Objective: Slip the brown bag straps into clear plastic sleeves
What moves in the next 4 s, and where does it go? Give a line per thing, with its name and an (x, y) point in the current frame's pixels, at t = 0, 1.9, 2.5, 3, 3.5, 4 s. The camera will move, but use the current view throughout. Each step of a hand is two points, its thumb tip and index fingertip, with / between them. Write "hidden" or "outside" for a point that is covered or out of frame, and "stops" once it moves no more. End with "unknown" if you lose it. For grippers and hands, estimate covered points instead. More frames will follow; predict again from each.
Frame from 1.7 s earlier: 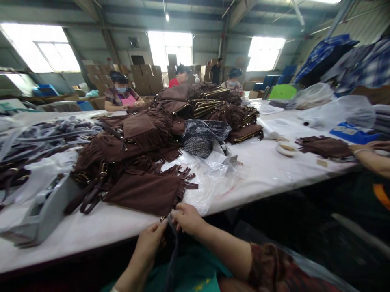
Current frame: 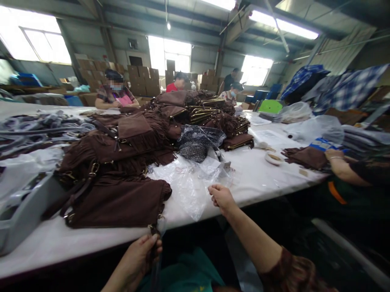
brown fringed bag with strap: (119, 204) (124, 206) (124, 206) (124, 206) (125, 206) (126, 209)
small clear plastic sleeve: hidden hidden hidden hidden (195, 223) (161, 253)
left hand: (161, 236)/(158, 238) (154, 244)/(156, 243) (156, 242)/(157, 243) (156, 242)/(157, 244) (157, 239)/(157, 245) (161, 247)/(157, 251)
right hand: (209, 187)/(211, 189) (201, 190)/(198, 189) (201, 188)/(200, 189) (201, 188)/(200, 190) (195, 216)/(197, 220) (165, 245)/(165, 252)

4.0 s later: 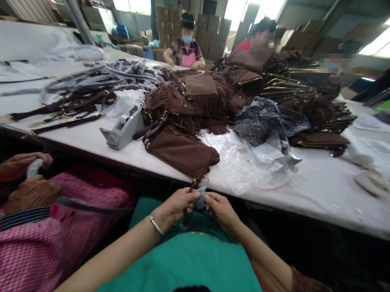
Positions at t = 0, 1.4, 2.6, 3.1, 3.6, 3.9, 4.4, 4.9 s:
small clear plastic sleeve: (200, 199) (200, 206) (200, 205) (199, 202) (199, 200) (201, 202) (203, 207) (204, 209)
left hand: (202, 194)/(197, 195) (202, 190)/(200, 195) (203, 192)/(201, 197) (203, 191)/(200, 196) (198, 188)/(196, 196) (201, 189)/(201, 194) stops
right hand: (205, 195)/(202, 200) (202, 209)/(201, 212) (203, 206)/(201, 209) (202, 201)/(200, 205) (200, 198)/(199, 204) (202, 202)/(200, 206) (205, 207)/(203, 212) (206, 208)/(204, 213)

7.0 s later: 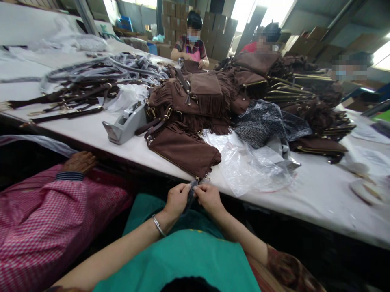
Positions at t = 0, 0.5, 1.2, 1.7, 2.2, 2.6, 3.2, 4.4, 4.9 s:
small clear plastic sleeve: (193, 189) (195, 190) (193, 189) (192, 188) (193, 187) (193, 185) (191, 183) (189, 184) (190, 181)
right hand: (195, 187)/(194, 193) (199, 189)/(196, 190) (196, 188)/(193, 183) (197, 184)/(194, 185) (198, 182)/(197, 185) (200, 182)/(198, 184) (196, 185)/(192, 184) (194, 186)/(189, 186) (299, 157)/(296, 157)

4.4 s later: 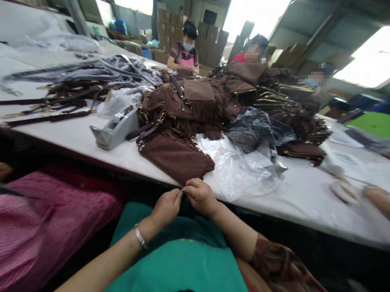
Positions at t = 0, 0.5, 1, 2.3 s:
right hand: (187, 192)/(182, 192) (285, 161)/(282, 161) unknown

